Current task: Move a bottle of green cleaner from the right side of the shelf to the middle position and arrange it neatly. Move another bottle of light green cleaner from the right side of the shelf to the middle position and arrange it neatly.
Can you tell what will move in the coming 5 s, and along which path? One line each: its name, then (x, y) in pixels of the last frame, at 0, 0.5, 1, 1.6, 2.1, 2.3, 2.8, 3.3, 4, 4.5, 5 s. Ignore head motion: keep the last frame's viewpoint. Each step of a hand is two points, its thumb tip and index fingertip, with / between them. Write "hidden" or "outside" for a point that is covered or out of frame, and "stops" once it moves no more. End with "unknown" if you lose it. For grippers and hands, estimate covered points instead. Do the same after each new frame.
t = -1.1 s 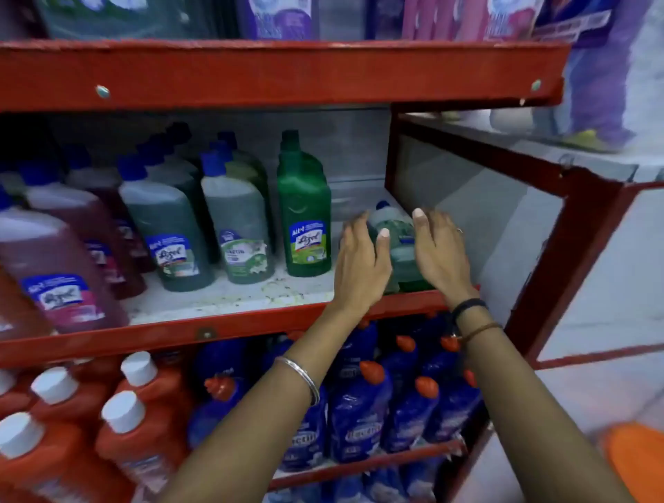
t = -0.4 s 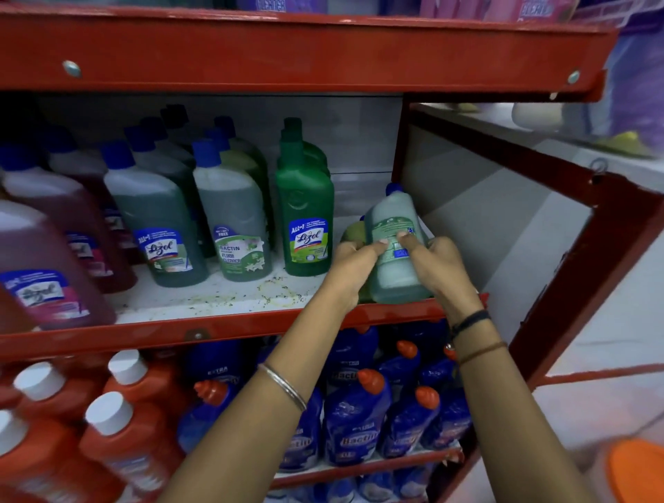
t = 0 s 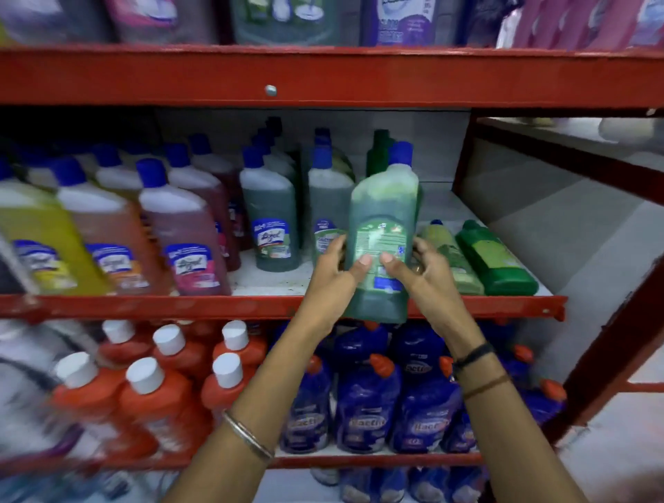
green Lizol bottle with blue cap: (381, 236) (270, 223) (266, 227) (261, 227) stops
light green Bactin bottle with blue cap: (449, 256) (449, 256) (449, 256) (449, 256) (449, 256) (449, 256) (443, 250) (454, 246) (346, 224) (337, 226) (332, 229)
left hand: (369, 257)/(367, 236) (260, 257)/(242, 226) (251, 274)/(245, 249) (288, 282)/(236, 236) (282, 284)/(233, 241) (309, 270)/(287, 232) (441, 263)/(427, 265) (455, 241)/(454, 249) (334, 268)/(324, 234) (329, 276)/(321, 262) (325, 302)/(311, 251)
right hand: (381, 256)/(387, 241) (271, 253)/(285, 227) (253, 240)/(284, 238) (270, 254)/(264, 233) (269, 254)/(271, 238) (316, 247)/(318, 237) (462, 266)/(469, 271) (454, 237)/(457, 252) (343, 268)/(352, 233) (316, 246)/(351, 229) (337, 253)/(331, 222)

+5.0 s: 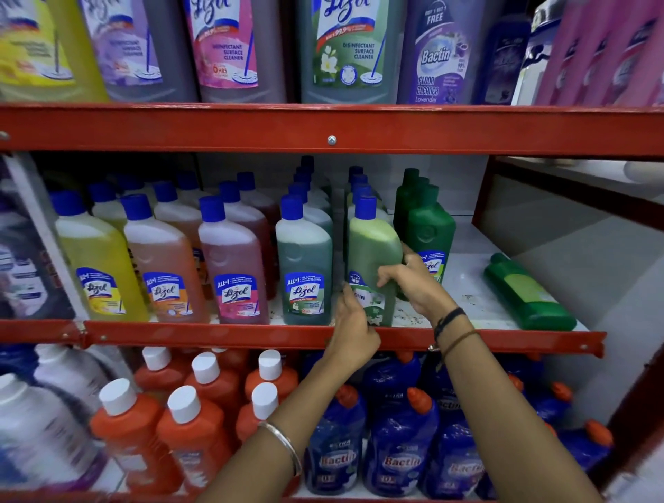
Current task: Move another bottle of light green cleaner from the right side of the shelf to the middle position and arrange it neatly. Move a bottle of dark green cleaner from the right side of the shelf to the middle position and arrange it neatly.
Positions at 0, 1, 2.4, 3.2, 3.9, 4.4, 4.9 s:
dark green Lizol bottle with green cap: (529, 292) (526, 301) (438, 262) (439, 263) (444, 267) stops
left hand: (365, 333)/(350, 282) (491, 278)/(485, 260) (435, 309)/(418, 282) (428, 324)/(408, 273) (432, 343)/(412, 284) (351, 323)/(336, 266) (340, 336)/(335, 278)
right hand: (378, 285)/(372, 255) (497, 265)/(503, 266) (442, 292)/(462, 271) (461, 273)/(450, 272) (469, 283)/(454, 290) (390, 318)/(386, 298) (383, 316)/(386, 309)

